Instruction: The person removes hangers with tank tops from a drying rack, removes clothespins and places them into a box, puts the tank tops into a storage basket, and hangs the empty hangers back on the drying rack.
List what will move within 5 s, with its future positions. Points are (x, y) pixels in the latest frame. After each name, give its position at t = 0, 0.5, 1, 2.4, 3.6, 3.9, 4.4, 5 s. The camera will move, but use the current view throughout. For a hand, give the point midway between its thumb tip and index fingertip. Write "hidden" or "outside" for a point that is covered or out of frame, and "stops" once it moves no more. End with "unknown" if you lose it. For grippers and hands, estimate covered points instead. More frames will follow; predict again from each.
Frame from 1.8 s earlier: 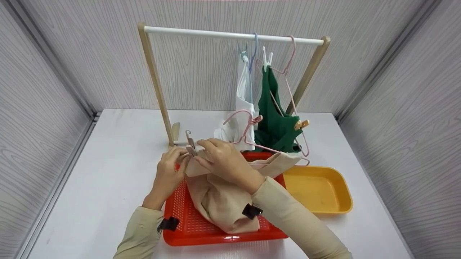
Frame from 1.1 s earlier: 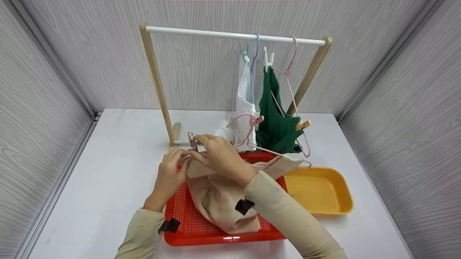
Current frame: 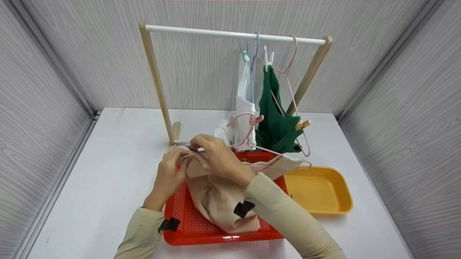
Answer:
pinkish-brown clothespin: (193, 148) (191, 149) (189, 152) (213, 170) (247, 173) (258, 171) (276, 171) (289, 174)
right hand: (187, 146) (187, 146) (184, 151) (207, 169) (242, 170) (253, 169) (268, 171) (283, 171)

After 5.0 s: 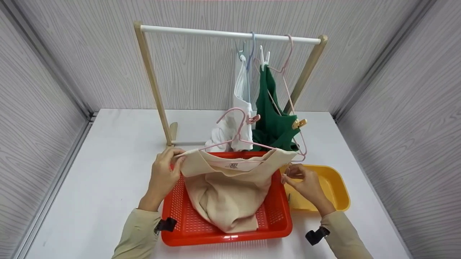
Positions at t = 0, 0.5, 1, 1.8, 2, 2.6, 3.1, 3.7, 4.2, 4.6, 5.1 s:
pinkish-brown clothespin: (286, 173) (295, 175) (298, 185) (299, 193) stops
pink wire hanger: (238, 138) (238, 139) (238, 139) (239, 139) (239, 140) (240, 140) (240, 140) (240, 142) (240, 145) (239, 146) (234, 146)
right hand: (281, 170) (288, 173) (291, 181) (294, 190) (295, 188) (297, 177) (302, 168) (297, 157) (285, 159) stops

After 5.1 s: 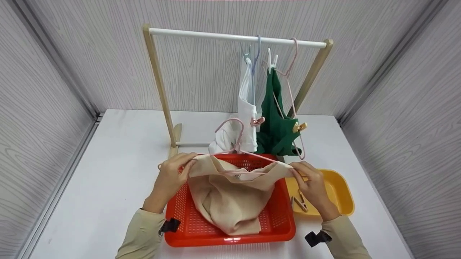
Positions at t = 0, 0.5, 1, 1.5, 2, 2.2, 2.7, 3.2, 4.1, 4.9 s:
pink wire hanger: (238, 150) (233, 151) (229, 149) (221, 145) (222, 144) (225, 146) (231, 150) (233, 153) stops
right hand: (286, 165) (282, 166) (290, 165) (301, 167) (291, 177) (282, 181) (264, 210) (267, 206) (280, 184) (282, 174)

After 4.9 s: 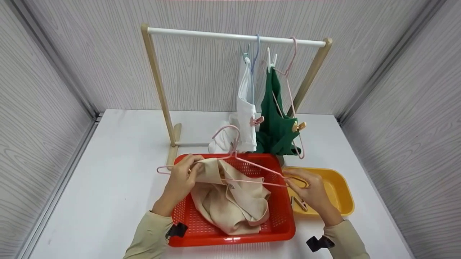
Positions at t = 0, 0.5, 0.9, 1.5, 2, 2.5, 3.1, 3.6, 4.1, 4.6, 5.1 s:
pink wire hanger: (234, 154) (234, 154) (235, 153) (247, 153) (261, 153) (273, 150) (263, 141) (240, 142) (227, 131) (223, 111) (216, 89)
left hand: (201, 159) (201, 158) (201, 159) (189, 156) (184, 155) (178, 158) (198, 195) (199, 210) (202, 192) (202, 188) (202, 185)
right hand: (281, 173) (281, 176) (284, 176) (298, 177) (312, 179) (321, 179) (312, 174) (294, 171) (283, 166) (272, 154) (260, 136)

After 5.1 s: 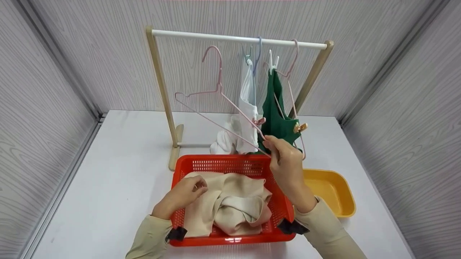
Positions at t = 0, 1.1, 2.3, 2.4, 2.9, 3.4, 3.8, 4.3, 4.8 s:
pink wire hanger: (219, 90) (197, 59) (188, 70) stops
right hand: (262, 137) (229, 106) (217, 118) (216, 121) (212, 132) (221, 134) (234, 133) (251, 131) (252, 128)

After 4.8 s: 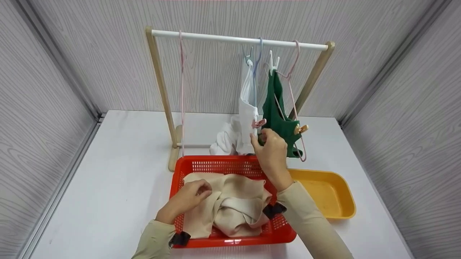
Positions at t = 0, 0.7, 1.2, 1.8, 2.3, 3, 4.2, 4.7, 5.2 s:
white tank top: (248, 114) (250, 117) (251, 119) (251, 118) (251, 118) (251, 119) (256, 125) stops
blue wire hanger: (256, 69) (256, 71) (255, 73) (257, 73) (264, 71) (275, 73) (283, 76) (284, 82) (283, 89)
left hand: (209, 188) (209, 188) (208, 188) (209, 189) (212, 189) (227, 171) (240, 148) (236, 139) (236, 132)
right hand: (252, 130) (260, 126) (269, 124) (274, 125) (278, 127) (280, 136) (285, 140) (287, 146) (286, 148)

